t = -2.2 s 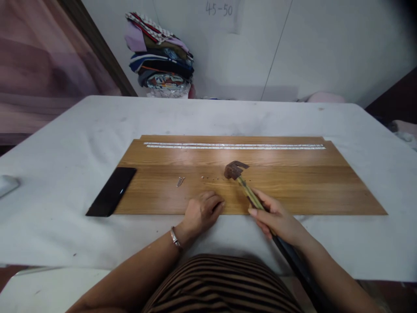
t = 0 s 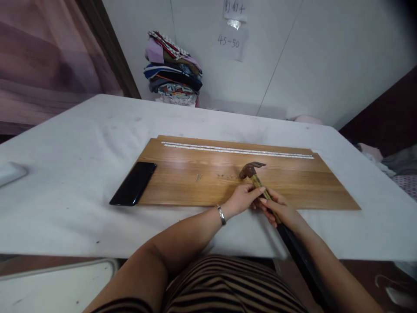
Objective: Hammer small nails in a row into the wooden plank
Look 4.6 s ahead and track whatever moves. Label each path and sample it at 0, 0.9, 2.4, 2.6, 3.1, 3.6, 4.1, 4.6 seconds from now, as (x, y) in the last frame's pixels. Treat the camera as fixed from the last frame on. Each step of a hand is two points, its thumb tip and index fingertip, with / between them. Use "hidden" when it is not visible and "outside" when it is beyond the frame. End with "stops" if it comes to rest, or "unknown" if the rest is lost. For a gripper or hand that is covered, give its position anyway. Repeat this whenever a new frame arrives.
left hand: (267, 188)/(261, 196) (267, 187)/(262, 196) (266, 187)/(261, 196) (266, 187)/(262, 196) (266, 187)/(262, 196) (266, 188)/(261, 197) (234, 178)/(229, 182) (199, 176)/(198, 178)

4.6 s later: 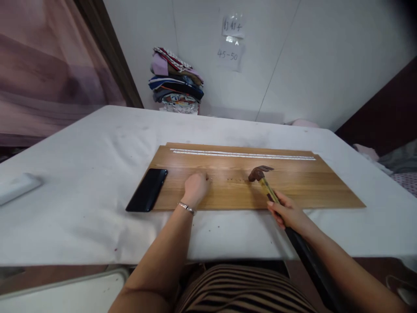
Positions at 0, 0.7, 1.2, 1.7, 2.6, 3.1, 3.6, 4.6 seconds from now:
left hand: (208, 180)/(207, 181) (208, 178)/(208, 179) (208, 177)/(210, 176) (211, 174)/(209, 176) (220, 177)/(219, 179) (222, 184)/(222, 185) (222, 181)/(223, 183) (218, 176)/(221, 170)
right hand: (266, 201)/(269, 202) (266, 202)/(267, 201) (265, 202)/(267, 201) (265, 201)/(266, 200) (265, 201)/(265, 199) (265, 201)/(264, 197) stops

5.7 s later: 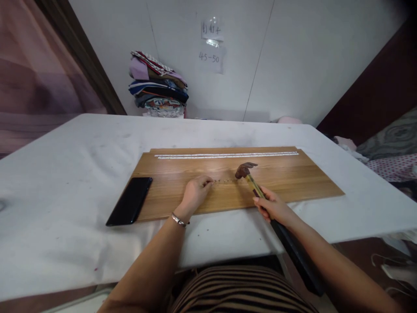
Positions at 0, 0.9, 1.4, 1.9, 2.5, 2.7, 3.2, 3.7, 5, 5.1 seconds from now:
left hand: (211, 183)/(214, 185) (210, 184)/(214, 178) (210, 183)/(213, 176) (212, 187)/(214, 187) stops

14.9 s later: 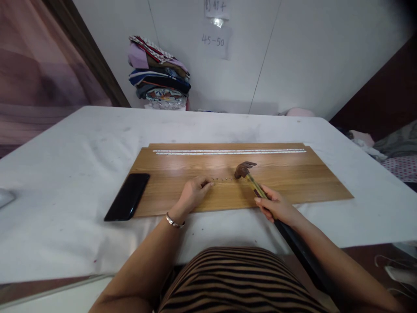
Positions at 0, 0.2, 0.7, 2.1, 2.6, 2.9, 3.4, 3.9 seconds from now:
claw hammer with yellow and black handle: (268, 202) (268, 203) (268, 202) (268, 202) (270, 200) (273, 195) (285, 189) (284, 187)
small metal nail: hidden hidden hidden hidden hidden (210, 180) (233, 177) (239, 173)
left hand: (212, 184)/(211, 187) (211, 184)/(211, 186) (209, 183)/(212, 183) (208, 182)/(212, 182) (208, 182)/(211, 182) (209, 182)/(210, 184) (229, 177)/(229, 179) (239, 175)/(240, 178)
right hand: (254, 199)/(253, 194) (254, 200)/(252, 194) (254, 199)/(253, 195) (255, 200)/(253, 194) (256, 197)/(255, 191) (263, 191)/(262, 186) (278, 180)/(272, 174) (277, 179)/(272, 173)

